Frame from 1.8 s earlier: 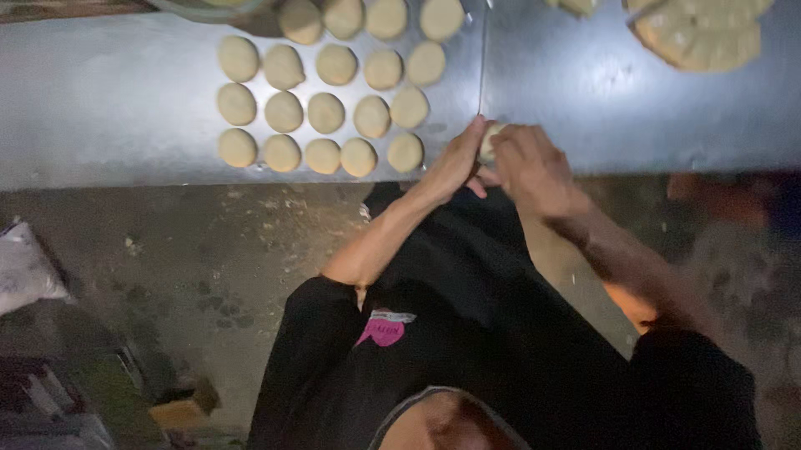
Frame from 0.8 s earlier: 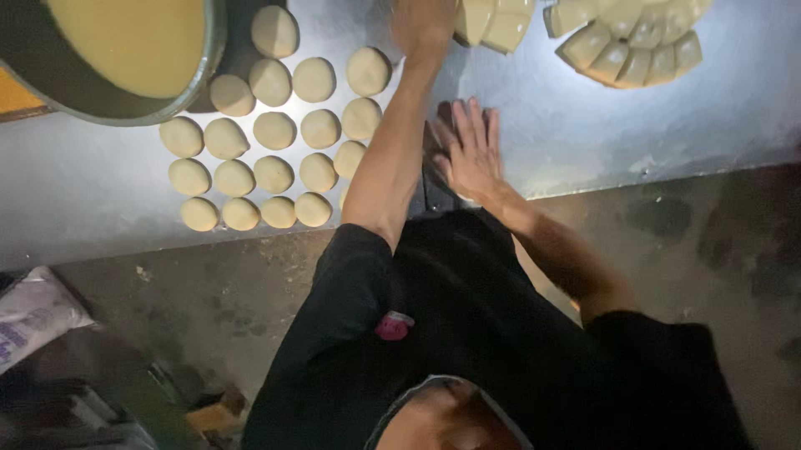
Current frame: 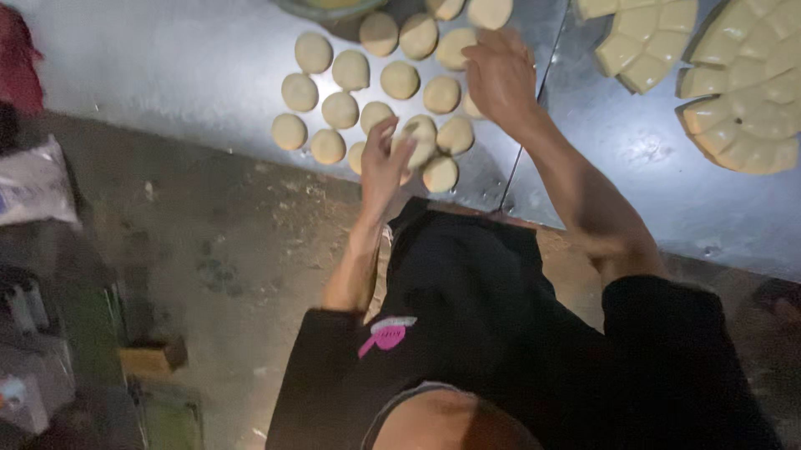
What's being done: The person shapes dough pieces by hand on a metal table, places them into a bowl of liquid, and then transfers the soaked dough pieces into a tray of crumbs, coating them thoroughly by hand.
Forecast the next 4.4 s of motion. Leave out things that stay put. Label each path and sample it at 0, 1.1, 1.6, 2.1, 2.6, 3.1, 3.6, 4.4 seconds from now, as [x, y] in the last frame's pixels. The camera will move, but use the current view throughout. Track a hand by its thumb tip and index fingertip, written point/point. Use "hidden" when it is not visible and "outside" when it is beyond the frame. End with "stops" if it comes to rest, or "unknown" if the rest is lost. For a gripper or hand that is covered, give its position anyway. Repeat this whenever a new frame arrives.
filled dough ball: [417, 140] [532, 166] [530, 181] [541, 180] [542, 154] [541, 165] [535, 217] [531, 189]
left hand: [410, 139]/[406, 126] [560, 178]/[566, 168] [570, 199]/[571, 175] [573, 189]/[569, 181] [557, 164]/[566, 155] [555, 181]/[563, 148] [555, 222]/[568, 217] [522, 168]/[552, 184]

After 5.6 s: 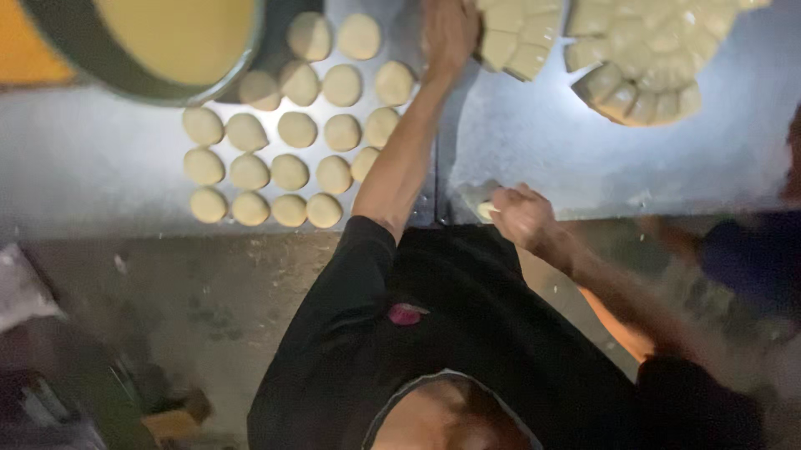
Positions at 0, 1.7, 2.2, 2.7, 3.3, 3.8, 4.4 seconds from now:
filled dough ball: [489, 210] [413, 19] stops
filled dough ball: hidden [581, 110] [640, 90] [516, 77] [528, 55] [560, 61] [513, 151]
left hand: outside/[453, 3] [479, 110]/[476, 96] [516, 95]/[515, 90] [467, 86]/[475, 85] [456, 99]/[460, 74] [436, 65]/[471, 75] [482, 130]/[495, 133]

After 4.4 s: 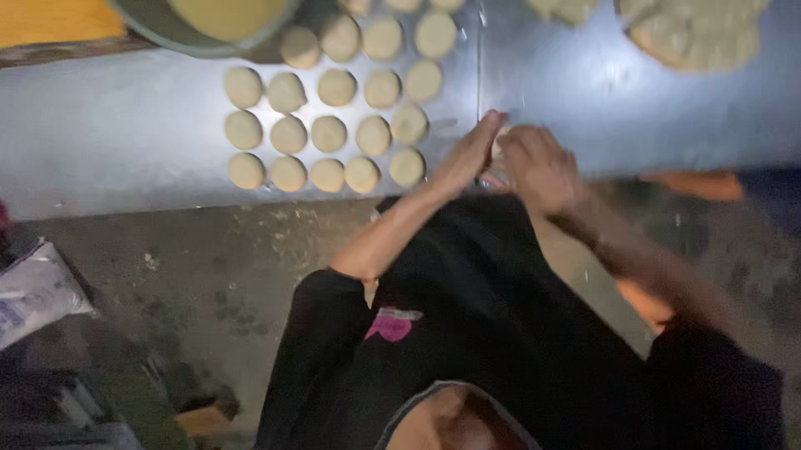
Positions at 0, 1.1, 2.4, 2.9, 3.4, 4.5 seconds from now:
filled dough ball: [499, 144] hidden hidden outside outside hidden
filled dough ball: hidden hidden [452, 70] [503, 90] [496, 89] [441, 121]
left hand: [488, 118]/[505, 122] [539, 18]/[526, 21] [425, 45]/[433, 41] [497, 89]/[503, 77] [492, 82]/[497, 80] [431, 99]/[449, 91]
right hand: [503, 165]/[503, 144] [462, 157]/[473, 119] [481, 25]/[465, 49] [763, 116]/[774, 110] [765, 102]/[766, 91] [458, 115]/[462, 99]

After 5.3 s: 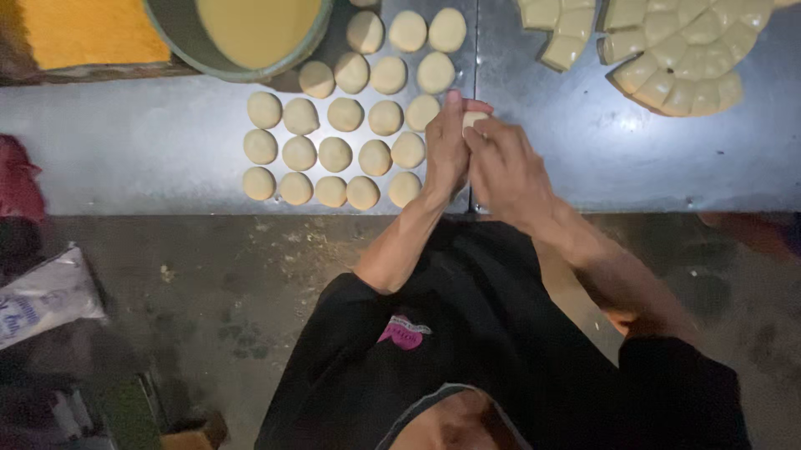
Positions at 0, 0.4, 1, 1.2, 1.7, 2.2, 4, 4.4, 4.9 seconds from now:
filled dough ball: [474, 124] [535, 191] [518, 178] [513, 174] [498, 163] hidden [291, 29] stops
filled dough ball: hidden hidden hidden hidden [322, 173] [362, 105] [488, 142] [473, 128] [445, 112]
left hand: [460, 101]/[494, 114] [495, 113]/[487, 93] [448, 58]/[440, 36] [443, 44]/[433, 21] [321, 167]/[318, 157] [349, 105]/[356, 94] [489, 142]/[487, 125] [466, 124]/[472, 122] [435, 112]/[445, 101]
right hand: [476, 160]/[474, 139] [546, 200]/[543, 188] [503, 180]/[522, 141] [503, 214]/[513, 179] [483, 166]/[490, 137] [376, 92]/[381, 79] outside [583, 129]/[586, 111] [479, 100]/[491, 65]

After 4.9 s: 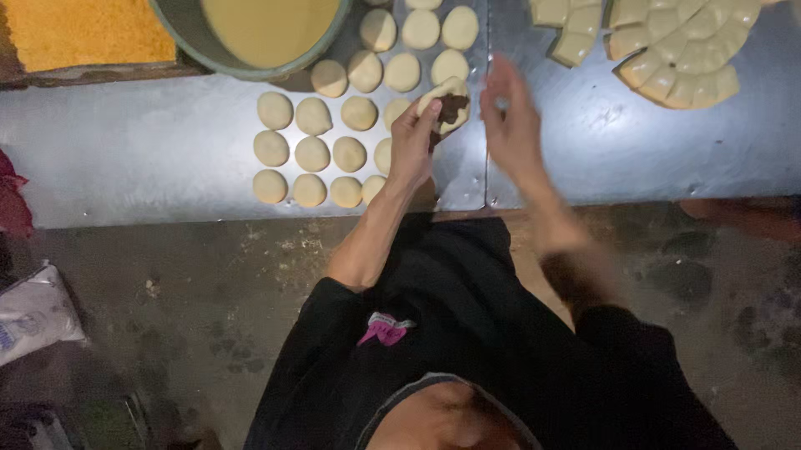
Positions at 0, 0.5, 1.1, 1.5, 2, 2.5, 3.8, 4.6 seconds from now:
filled dough ball: [447, 106] [459, 139] [432, 130] [445, 134] [524, 172] hidden hidden hidden
round dough ball: [269, 186] [269, 186] [269, 186] [269, 186] [269, 186] [269, 186] [291, 191] hidden
round dough ball: [309, 190] [309, 190] [309, 190] [309, 190] [309, 190] [309, 190] [297, 171] hidden
round dough ball: [373, 191] [373, 191] [373, 191] [373, 191] [373, 191] [373, 191] [373, 191] [385, 2]
round dough ball: [396, 218] [396, 218] [396, 218] [396, 218] [396, 218] [396, 218] [426, 167] [432, 45]
left hand: [436, 106]/[447, 95] [453, 160]/[452, 127] [397, 96]/[438, 109] [422, 102]/[461, 120] [375, 178]/[384, 168] [211, 201]/[188, 196] [308, 172]/[296, 166] [354, 17]/[348, 28]
right hand: [484, 95]/[498, 58] [469, 170]/[468, 150] [438, 149]/[437, 138] [446, 180]/[438, 152] [526, 185]/[521, 179] [467, 138]/[475, 104] [431, 172]/[444, 159] [411, 20]/[420, 4]

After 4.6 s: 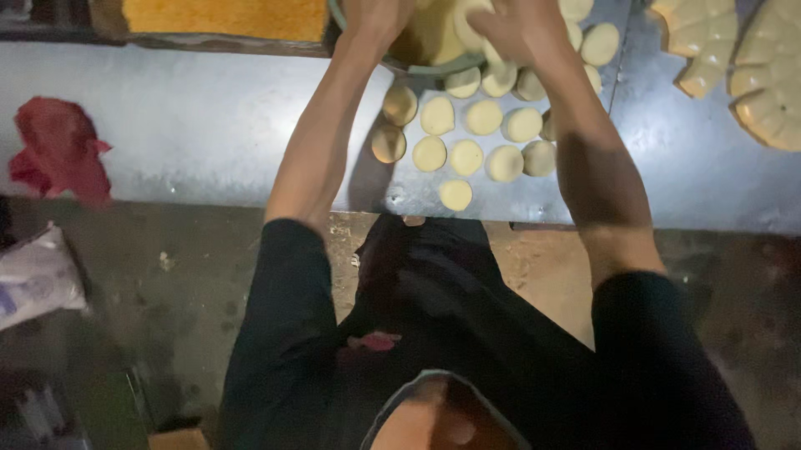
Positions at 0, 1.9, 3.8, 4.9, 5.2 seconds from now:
round dough ball: [539, 157] [449, 3] hidden hidden hidden
round dough ball: [589, 80] [589, 80] [589, 80] [589, 80] [606, 39]
round dough ball: [462, 82] [462, 82] [462, 82] [462, 82] [459, 38]
left hand: [407, 3]/[399, 14] outside outside [449, 76]/[457, 42] [432, 56]/[419, 35]
right hand: [478, 21]/[490, 2] outside outside outside [575, 54]/[598, 52]

